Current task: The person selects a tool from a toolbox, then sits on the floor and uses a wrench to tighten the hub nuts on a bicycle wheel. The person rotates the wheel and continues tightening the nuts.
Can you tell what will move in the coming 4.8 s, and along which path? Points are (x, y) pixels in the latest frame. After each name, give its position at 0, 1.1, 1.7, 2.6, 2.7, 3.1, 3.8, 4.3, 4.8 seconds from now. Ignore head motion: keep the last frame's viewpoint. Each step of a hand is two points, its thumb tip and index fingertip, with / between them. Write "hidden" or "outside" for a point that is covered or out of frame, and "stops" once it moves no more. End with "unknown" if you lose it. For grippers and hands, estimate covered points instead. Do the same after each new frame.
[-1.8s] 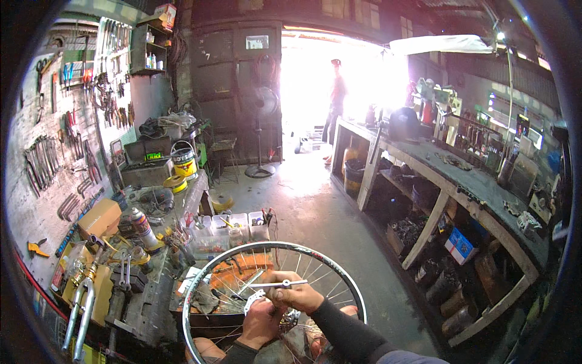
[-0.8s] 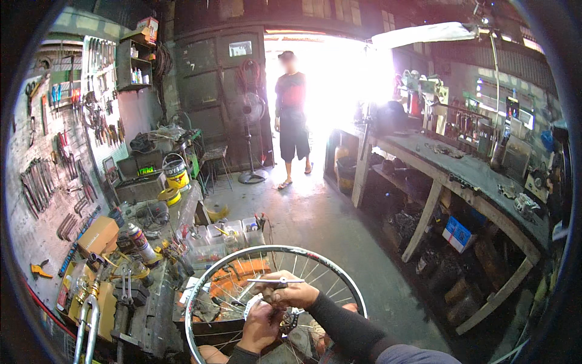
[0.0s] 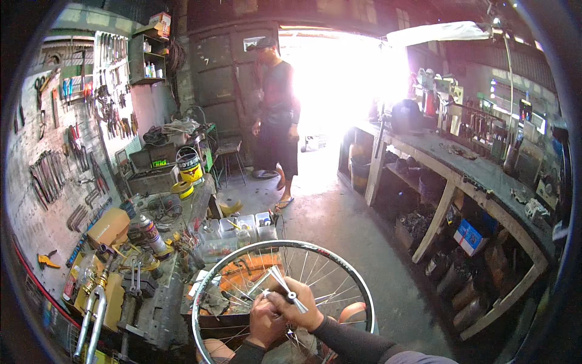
T-handle wrench with black grip: (288, 297) (359, 267) (381, 287) (332, 288) (319, 275) (288, 276) (283, 276) (279, 278) (285, 282)
left hand: (285, 311)/(283, 308) (257, 297)/(255, 295) (181, 301)/(182, 304) (233, 314)/(229, 308) (254, 316)/(252, 307) (275, 312)/(280, 298) (277, 308)/(277, 292) (283, 300)/(282, 298) (284, 301)/(285, 298)
right hand: (264, 300)/(265, 290) (341, 271)/(339, 257) (371, 288)/(367, 267) (318, 277)/(313, 277) (307, 267)/(304, 266) (279, 266)/(277, 265) (262, 276)/(273, 269) (257, 274)/(268, 277) (292, 279)/(277, 239)

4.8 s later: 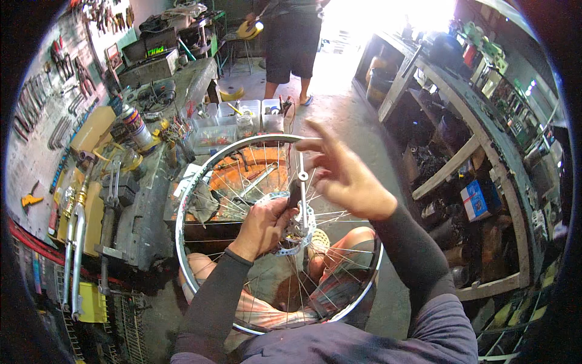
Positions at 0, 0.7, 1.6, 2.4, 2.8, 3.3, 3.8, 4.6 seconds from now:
T-handle wrench with black grip: (298, 187) (294, 193) (291, 194) (283, 187) (269, 183) (254, 183) (249, 174) (248, 181)
left hand: (294, 211)/(295, 207) (296, 210)/(292, 208) (291, 220)/(293, 211) (290, 209)/(290, 202) (282, 209)/(283, 208) (282, 205)/(281, 209) (276, 202)/(275, 204) (272, 205)/(268, 208)
right hand: (317, 186)/(306, 128) (286, 184)/(281, 183) (270, 214)/(292, 200) (304, 182)/(286, 174) (289, 152)/(265, 174) (323, 156)/(314, 163) (308, 163)/(306, 166) (313, 168)/(316, 145)

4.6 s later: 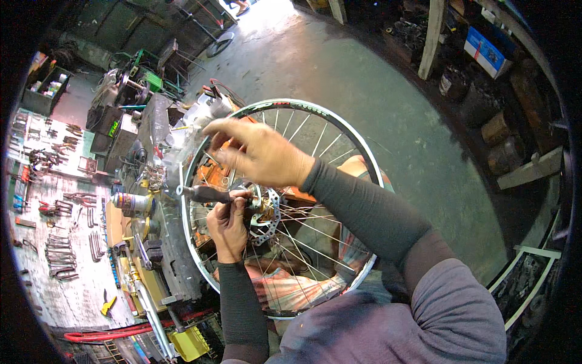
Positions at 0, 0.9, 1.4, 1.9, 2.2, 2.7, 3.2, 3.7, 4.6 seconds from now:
bicycle wheel with disc rotor: (271, 211) (272, 209) (273, 210) (257, 217) (256, 218) (253, 216) (270, 216) (257, 220) (263, 214)
T-handle wrench with black grip: (204, 194) (190, 195) (212, 183) (228, 179) (227, 201) (223, 189) (241, 152) (234, 165) (227, 162)
left hand: (239, 198)/(241, 200) (233, 196)/(239, 194) (246, 192)/(251, 191) (251, 194)/(252, 190) (252, 197)/(252, 193) (254, 195)/(255, 193) (267, 186)/(264, 176) (257, 187)/(259, 178) (263, 186)/(262, 180)
right hand: (223, 154)/(211, 131) (260, 114)/(264, 114) (205, 149)/(202, 172) (209, 193)/(215, 181) (204, 195)/(200, 192) (195, 215)/(211, 209) (202, 121)/(211, 163) (206, 190)/(224, 161) (211, 161)/(201, 161)

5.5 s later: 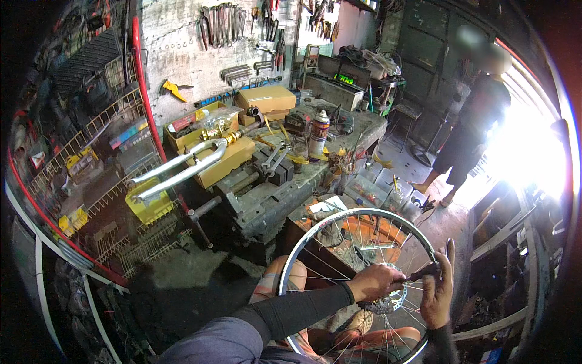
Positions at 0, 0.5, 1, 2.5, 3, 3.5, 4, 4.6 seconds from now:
bicycle wheel with disc rotor: (366, 289) (368, 287) (370, 288) (379, 290) (389, 300) (383, 295) (381, 297) (387, 292)
T-handle wrench with black grip: (426, 272) (419, 271) (411, 271) (397, 264) (389, 264) (379, 259) (394, 253) (439, 288)
left hand: (401, 287)/(400, 279) (395, 284)/(394, 279) (388, 285)/(393, 276) (374, 283)/(378, 274) (386, 280)/(386, 274) (367, 261)/(373, 262) (369, 258)/(370, 255) (308, 182)/(305, 181)
right hand: (428, 277)/(437, 253) (424, 273)/(417, 259) (404, 276)/(410, 261) (390, 273)/(407, 253) (388, 278)/(405, 260) (386, 278)/(402, 259) (411, 272)/(427, 258) (426, 285)/(437, 271)

